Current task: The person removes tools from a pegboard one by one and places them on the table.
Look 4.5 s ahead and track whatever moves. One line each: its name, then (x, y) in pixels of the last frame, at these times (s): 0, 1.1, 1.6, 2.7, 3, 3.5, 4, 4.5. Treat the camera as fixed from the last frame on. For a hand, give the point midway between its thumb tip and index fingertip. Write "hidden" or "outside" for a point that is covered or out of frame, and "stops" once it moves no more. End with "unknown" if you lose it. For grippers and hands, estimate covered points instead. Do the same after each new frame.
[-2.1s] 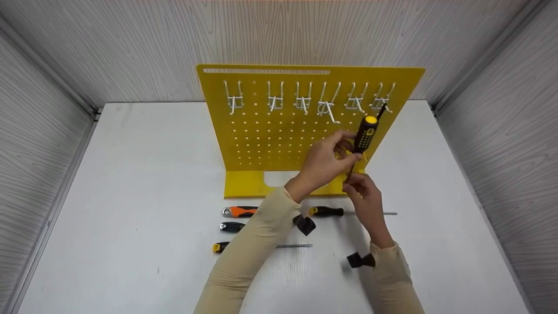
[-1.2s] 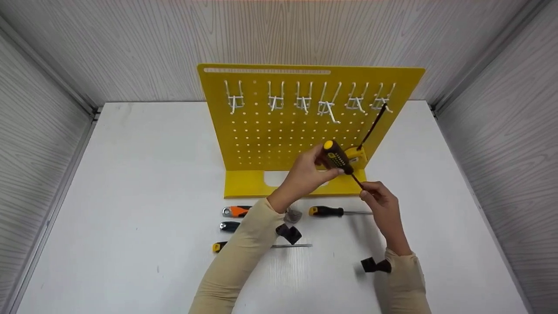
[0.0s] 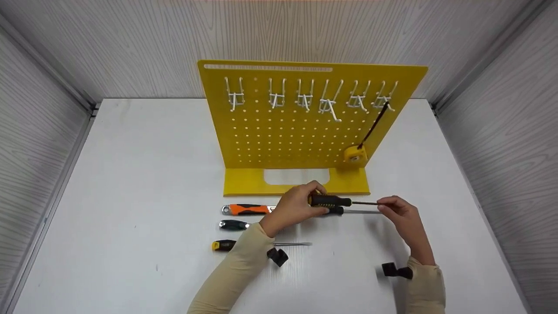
black screwdriver with yellow-dotted handle: (344, 202) (343, 221) (345, 225) stops
left hand: (324, 199) (320, 220) (319, 223) (318, 225) (317, 224) (315, 223) (317, 222) (318, 206)
right hand: (374, 200) (372, 218) (374, 222) (374, 223) (374, 224) (373, 222) (375, 222) (378, 208)

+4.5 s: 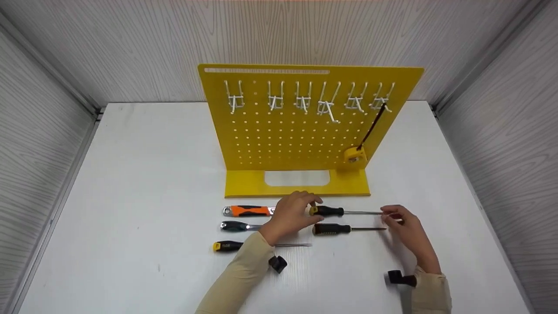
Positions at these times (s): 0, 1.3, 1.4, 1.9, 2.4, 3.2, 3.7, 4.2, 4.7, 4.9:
yellow tape measure with black strap: (354, 156) (354, 156) (354, 156) (355, 156) (358, 160) (358, 166) (359, 171) (360, 173) stops
left hand: (319, 207) (350, 151) (352, 147) (356, 135) (363, 135) (363, 141) (364, 143) (365, 145) stops
right hand: (377, 208) (363, 165) (360, 162) (357, 156) (355, 154) (350, 161) (351, 166) (356, 168) (359, 170) (360, 170)

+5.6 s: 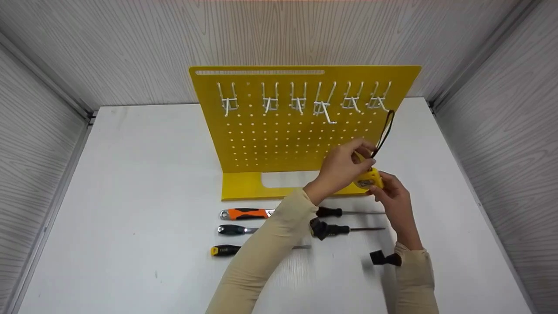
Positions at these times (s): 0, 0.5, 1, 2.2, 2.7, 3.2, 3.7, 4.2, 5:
yellow tape measure with black strap: (369, 180) (371, 186) (371, 194) (373, 209) (377, 217) (382, 228) (385, 240) (385, 247) (387, 251)
left hand: (371, 152) (365, 157) (353, 166) (316, 187) (311, 206) (310, 223) (313, 236) (314, 241) (316, 241)
right hand: (368, 174) (372, 180) (371, 188) (374, 201) (379, 205) (384, 216) (385, 226) (385, 234) (387, 237)

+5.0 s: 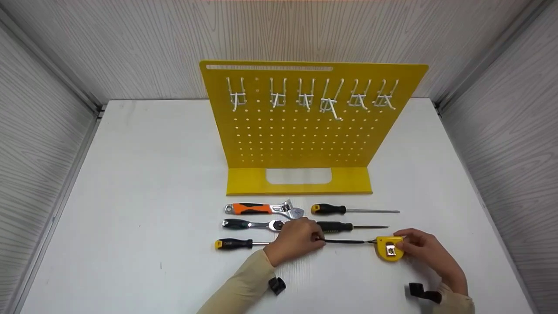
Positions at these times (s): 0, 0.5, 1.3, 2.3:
left hand: (319, 237) (319, 237) (317, 238) (306, 229)

